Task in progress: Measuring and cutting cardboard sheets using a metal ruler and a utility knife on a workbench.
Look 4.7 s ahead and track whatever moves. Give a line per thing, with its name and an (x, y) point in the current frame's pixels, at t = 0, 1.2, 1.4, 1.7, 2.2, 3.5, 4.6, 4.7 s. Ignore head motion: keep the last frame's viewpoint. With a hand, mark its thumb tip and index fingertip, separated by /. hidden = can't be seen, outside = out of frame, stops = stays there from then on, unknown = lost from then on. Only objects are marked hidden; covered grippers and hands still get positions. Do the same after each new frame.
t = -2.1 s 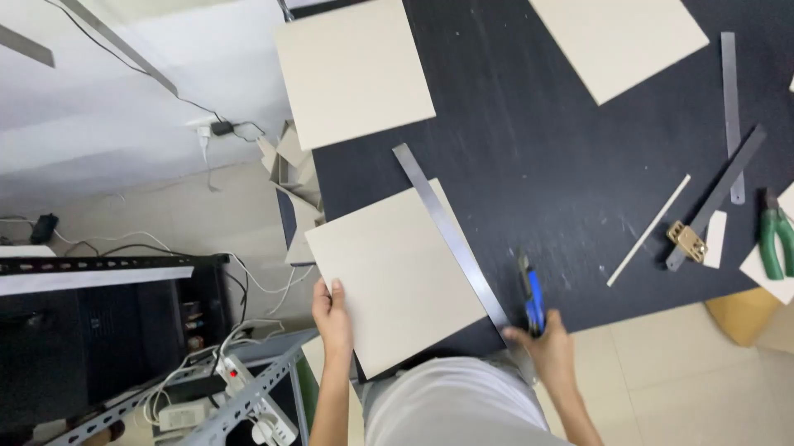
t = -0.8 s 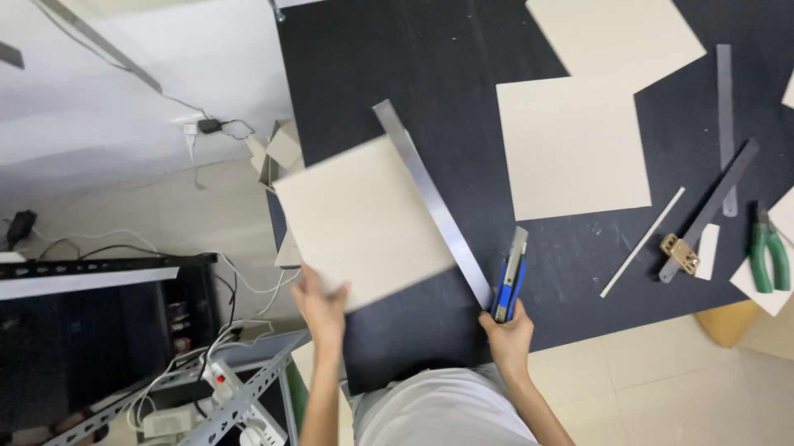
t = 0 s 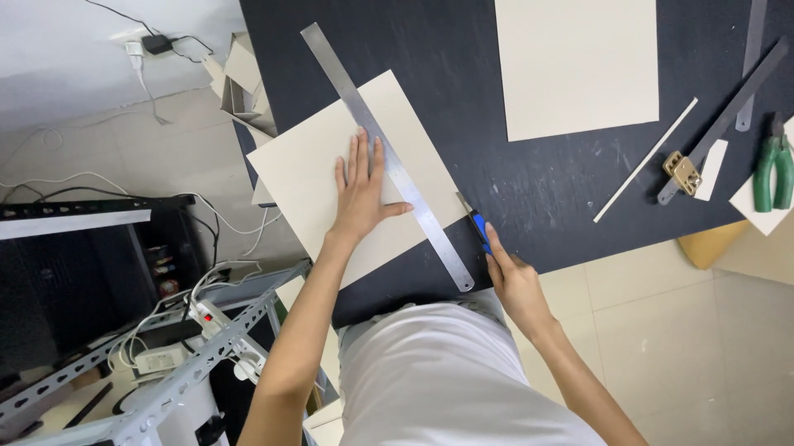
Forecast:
long steel ruler: (387, 157) (415, 149) stops
blue utility knife: (476, 223) (473, 218) (474, 219) (473, 219) (467, 154) (409, 87) (398, 89) (397, 90)
left hand: (412, 212)/(380, 141) (444, 208)/(413, 133) (444, 208)/(412, 133) (444, 208)/(412, 133) stops
right hand: (490, 261)/(485, 231) (495, 268)/(481, 229) (494, 268)/(482, 230) (494, 266)/(482, 228) (488, 172)/(468, 154) (422, 117)/(414, 79) (416, 118)/(404, 85) (416, 119)/(403, 86)

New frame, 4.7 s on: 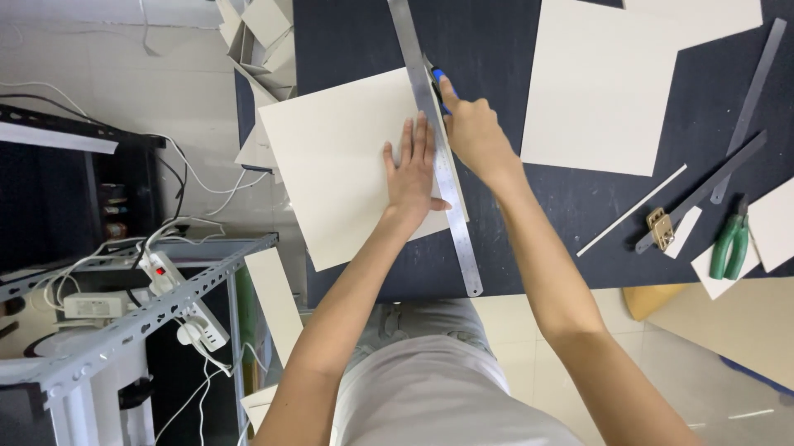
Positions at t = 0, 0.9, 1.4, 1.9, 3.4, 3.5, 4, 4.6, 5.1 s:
square cardboard sheet: (599, 89) (599, 89) (599, 89) (599, 89) (599, 89) (599, 89) (601, 82) (534, 31) (609, 86)
square cardboard sheet: (361, 167) (361, 167) (361, 167) (361, 167) (560, 100) (572, 100) (577, 88) (516, 40) (588, 95)
square cardboard sheet: (695, 15) (695, 15) (695, 15) (695, 15) (695, 15) (695, 15) (695, 15) outside (645, 73)
long steel ruler: (435, 146) (435, 146) (435, 146) (435, 152) (408, 147) stops
blue utility knife: (437, 79) (438, 86) (464, 192) (502, 204) (632, 248) (615, 239) (610, 200) stops
thin cardboard strip: hidden hidden (445, 139) (482, 181) (738, 238) (738, 238) (738, 238) hidden hidden
left hand: (443, 208)/(429, 126) (444, 210)/(427, 127) (445, 209)/(428, 126) (441, 215)/(428, 133) (538, 103)/(509, 93) (565, 107)/(528, 90) (577, 88)/(549, 73) (507, 40)/(482, 23) (579, 75)/(530, 13)
right hand: (449, 113)/(443, 77) (445, 121)/(444, 85) (476, 230)/(468, 193) (510, 241)/(515, 204) (642, 268)/(634, 259) (626, 261)/(627, 243) (655, 165)/(647, 161) outside (668, 92)/(677, 84)

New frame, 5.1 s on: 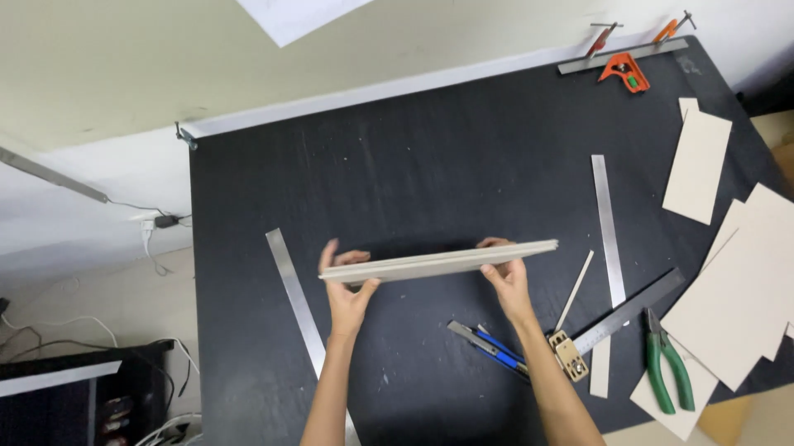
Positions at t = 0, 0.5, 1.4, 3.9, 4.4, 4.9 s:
square cardboard sheet: (438, 261) (436, 250) (449, 242) hidden hidden hidden
square cardboard sheet: (438, 265) (436, 255) (449, 246) hidden hidden hidden
square cardboard sheet: (438, 258) (438, 250) (449, 241) hidden hidden hidden
left hand: (380, 274)/(330, 241) (397, 276)/(368, 237) (398, 269)/(381, 248) outside outside outside
right hand: (481, 259)/(488, 250) (480, 258)/(486, 237) (484, 256)/(488, 242) (501, 365)/(483, 341) outside/(345, 417) (405, 396)/(403, 374)

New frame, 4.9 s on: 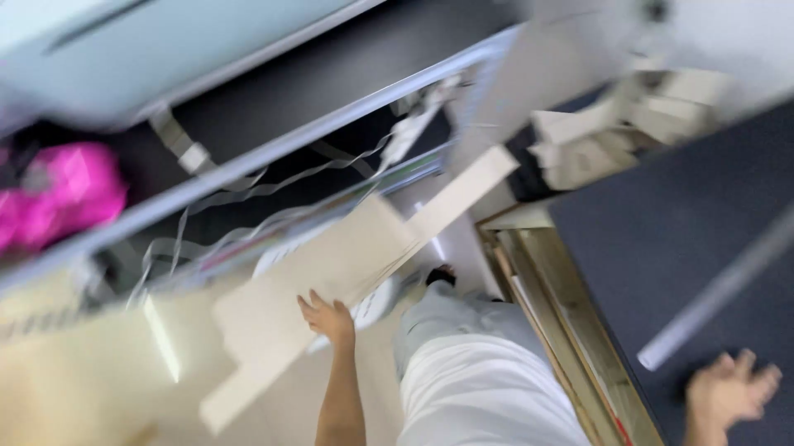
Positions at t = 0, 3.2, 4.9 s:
left hand: (337, 297)/(315, 289) outside outside
right hand: (728, 355)/(745, 348) outside outside

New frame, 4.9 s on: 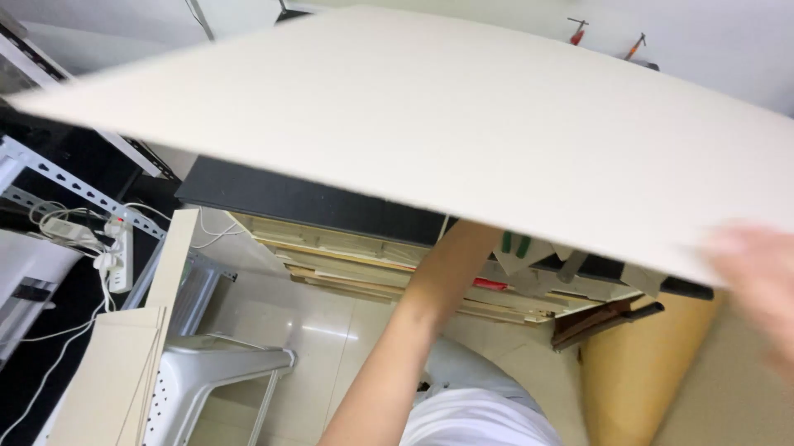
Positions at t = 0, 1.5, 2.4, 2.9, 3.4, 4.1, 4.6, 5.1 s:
steel ruler with wooden slide stop: hidden (535, 185) (544, 191) (443, 187) (492, 245) (537, 290) (548, 304) (556, 289)
large cardboard sheet: (434, 130) (434, 77) (439, 78) (437, 93) (426, 96) (400, 161) (404, 178) (405, 158)
left hand: (540, 102)/(581, 90) (374, 17)/(400, 18) (359, 17)/(382, 13) (355, 28)/(378, 25) (351, 40)/(350, 40) (280, 173)/(293, 161) (317, 224)/(333, 249) (320, 202)/(324, 234)
right hand: (743, 321)/(713, 244) (467, 182)/(508, 193) (489, 192)/(531, 204) (411, 243)/(426, 221) (467, 298)/(477, 279) (485, 299)/(508, 278) (519, 283)/(536, 284) (509, 264)/(519, 270)

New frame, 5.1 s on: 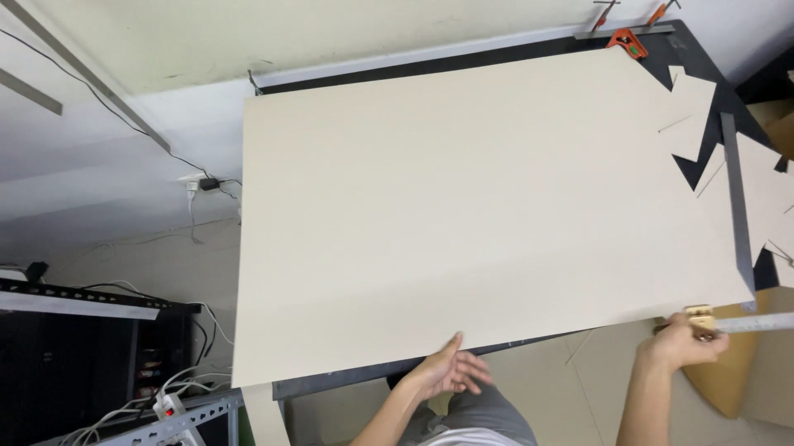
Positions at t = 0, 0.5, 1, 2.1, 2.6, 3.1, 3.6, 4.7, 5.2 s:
steel ruler with wooden slide stop: (747, 323) (404, 319) (374, 368) (332, 331) (336, 289) (339, 281) (335, 281) (334, 290) (337, 291)
left hand: (461, 333)/(488, 371) (451, 352)/(455, 322) (434, 374)/(430, 339) (388, 351)/(394, 313) (384, 302)/(386, 271) (385, 290)/(386, 265) (397, 281)/(407, 261) (404, 293)/(410, 270) (403, 294)/(412, 269)
right hand: (687, 316)/(711, 323) (512, 367)/(480, 327) (462, 335)/(485, 338) (451, 318)/(444, 311) (436, 301)/(431, 243) (444, 309)/(437, 228) (439, 301)/(438, 246) (440, 308)/(440, 255) (440, 306)/(440, 255)

